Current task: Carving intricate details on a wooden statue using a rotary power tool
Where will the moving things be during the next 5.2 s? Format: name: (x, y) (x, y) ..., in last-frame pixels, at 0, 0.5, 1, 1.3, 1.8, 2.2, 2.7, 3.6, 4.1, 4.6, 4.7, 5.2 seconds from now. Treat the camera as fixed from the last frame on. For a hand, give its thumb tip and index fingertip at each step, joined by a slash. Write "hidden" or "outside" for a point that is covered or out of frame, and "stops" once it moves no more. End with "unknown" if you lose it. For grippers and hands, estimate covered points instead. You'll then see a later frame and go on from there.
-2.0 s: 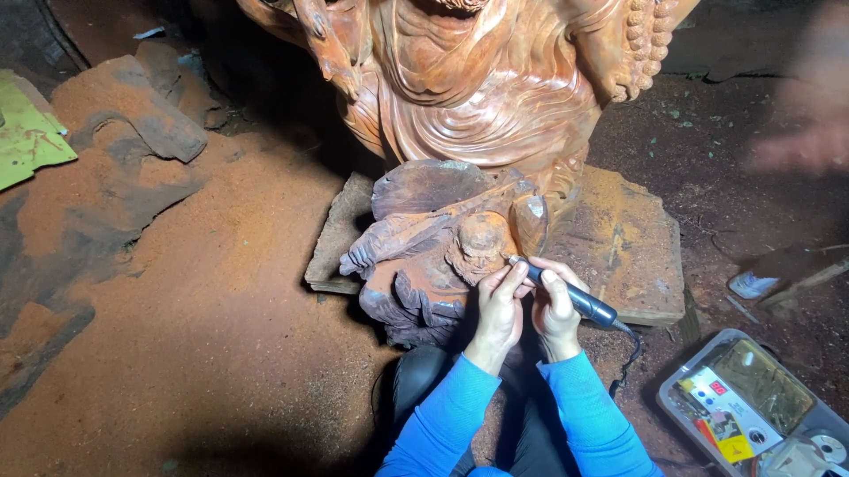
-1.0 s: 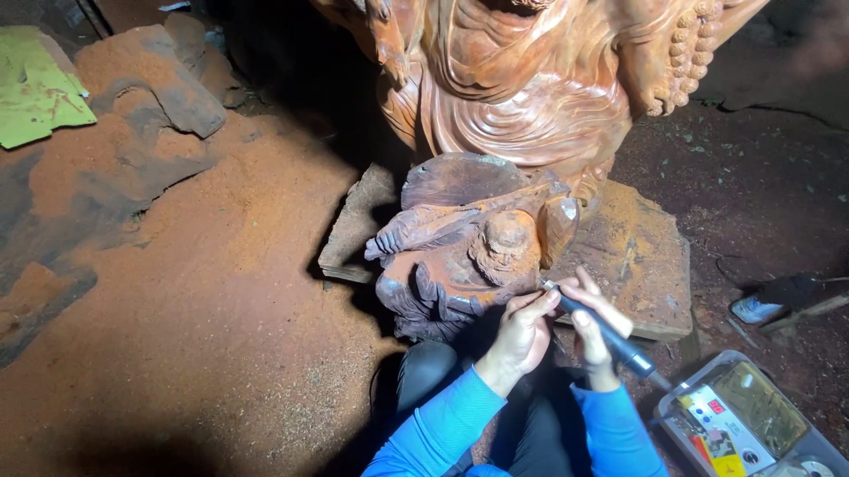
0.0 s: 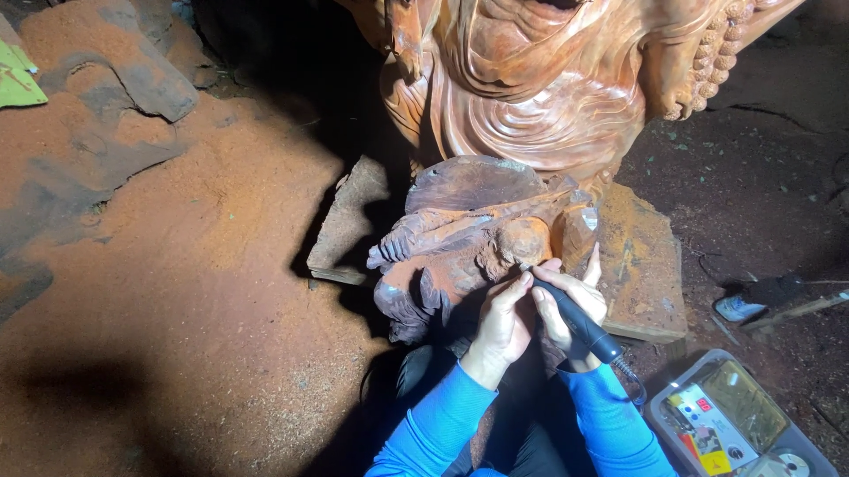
black rotary carving tool: (578, 321) (612, 332) (605, 315) (605, 311) (608, 305) (608, 324) (576, 322) (590, 318) (588, 319) (591, 329) (588, 352) (546, 349)
left hand: (536, 266)/(550, 265) (559, 287)/(569, 273) (553, 272)/(563, 272) (550, 265)/(556, 274) (553, 264)/(556, 272) (557, 274)/(561, 278) (541, 265)/(545, 275) (546, 269)/(554, 269) (547, 267)/(554, 274) (552, 277)/(561, 270) (556, 290)/(567, 279) (543, 285)/(556, 280)
right hand: (533, 288)/(533, 268) (571, 301)/(562, 287) (560, 282)/(556, 275) (555, 277)/(554, 271) (560, 273)/(559, 264) (564, 286)/(561, 277) (540, 288)/(541, 276) (555, 287)/(550, 278) (552, 285)/(548, 276) (559, 296)/(556, 281) (558, 317)/(559, 295) (524, 321)/(542, 294)

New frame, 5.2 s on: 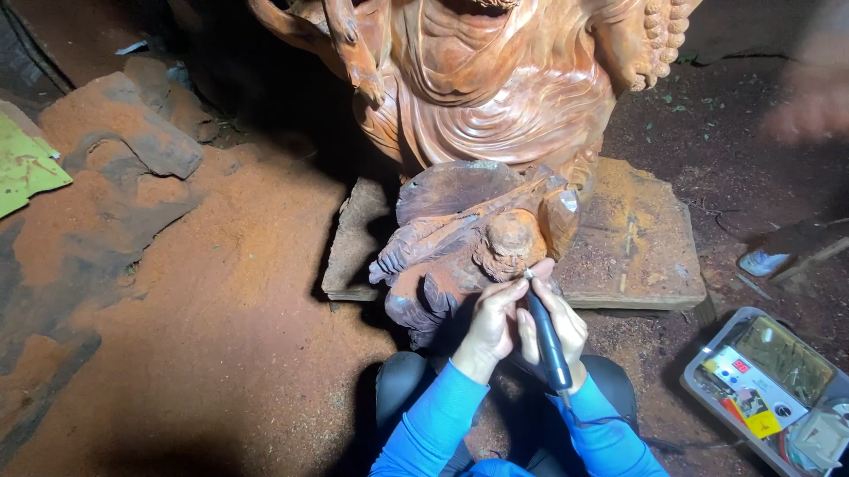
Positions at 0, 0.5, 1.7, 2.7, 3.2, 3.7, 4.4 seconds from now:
black rotary carving tool: (548, 335) (538, 324) (537, 324) (606, 340) (569, 310) (562, 307) (572, 307)
left hand: (534, 274)/(548, 267) (535, 255)/(530, 274) (528, 257)/(530, 272) (557, 294)/(564, 280) (528, 264)/(536, 261) (525, 259)/(533, 258) (533, 261)/(538, 258)
right hand: (523, 312)/(536, 283) (514, 299)/(525, 272) (511, 301)/(520, 272) (584, 332)/(571, 301) (540, 296)/(536, 276) (534, 292)/(531, 272) (542, 289)/(539, 271)

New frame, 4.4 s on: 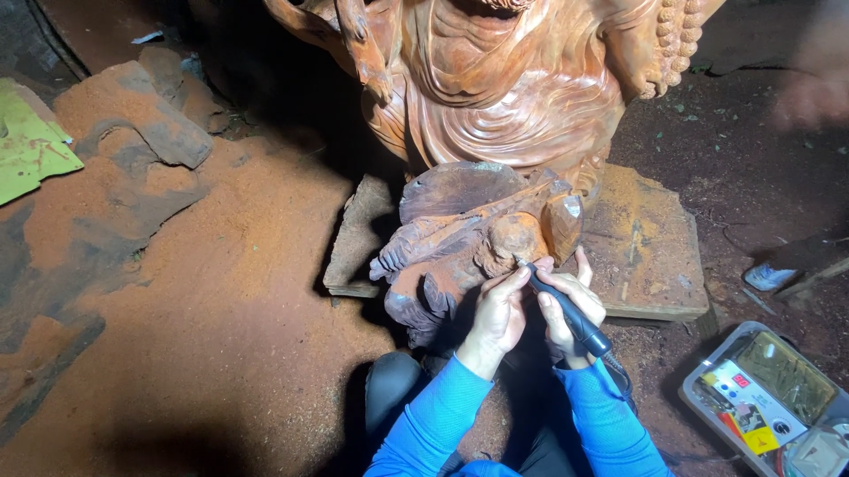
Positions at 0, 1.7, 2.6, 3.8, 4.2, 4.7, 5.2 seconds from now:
black rotary carving tool: (570, 311) (673, 343) (570, 311) (587, 307) (600, 307) (592, 300) (599, 298)
right hand: (541, 293)/(538, 275) (657, 328)/(661, 301) (546, 298)/(537, 275) (563, 287)/(552, 271) (575, 288)/(561, 271) (559, 281)/(551, 268) (567, 279)/(559, 267)

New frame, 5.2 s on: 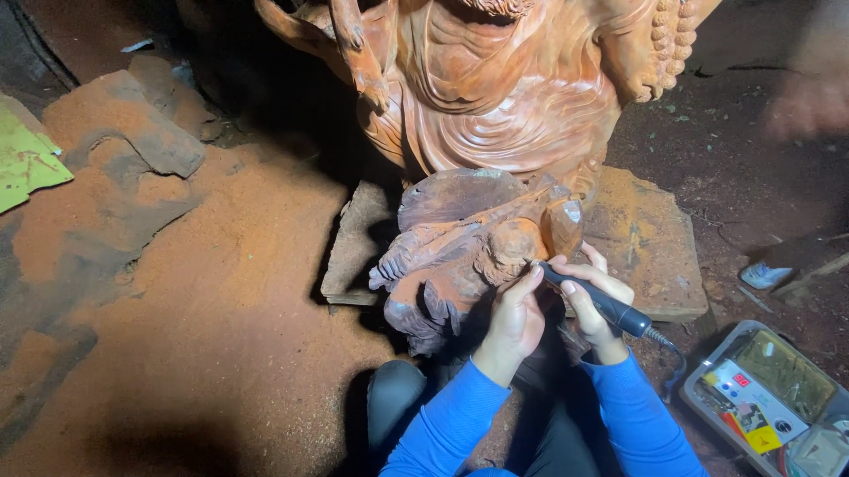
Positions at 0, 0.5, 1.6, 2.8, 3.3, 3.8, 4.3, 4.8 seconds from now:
black rotary carving tool: (598, 301) (602, 305) (565, 323) (558, 319) (565, 319) (572, 319) (560, 321) (558, 320)
left hand: (541, 264)/(555, 255) (550, 264)/(559, 256) (523, 272)/(542, 267) (515, 268)/(542, 265) (518, 271)/(545, 262) (527, 272)/(546, 264) (522, 271)/(544, 264) (518, 268)/(540, 266)
right hand: (566, 282)/(558, 270) (574, 283)/(563, 271) (539, 311)/(536, 285) (531, 308)/(527, 281) (536, 306)/(531, 282) (544, 304)/(539, 283) (533, 310)/(528, 283) (530, 308)/(526, 283)

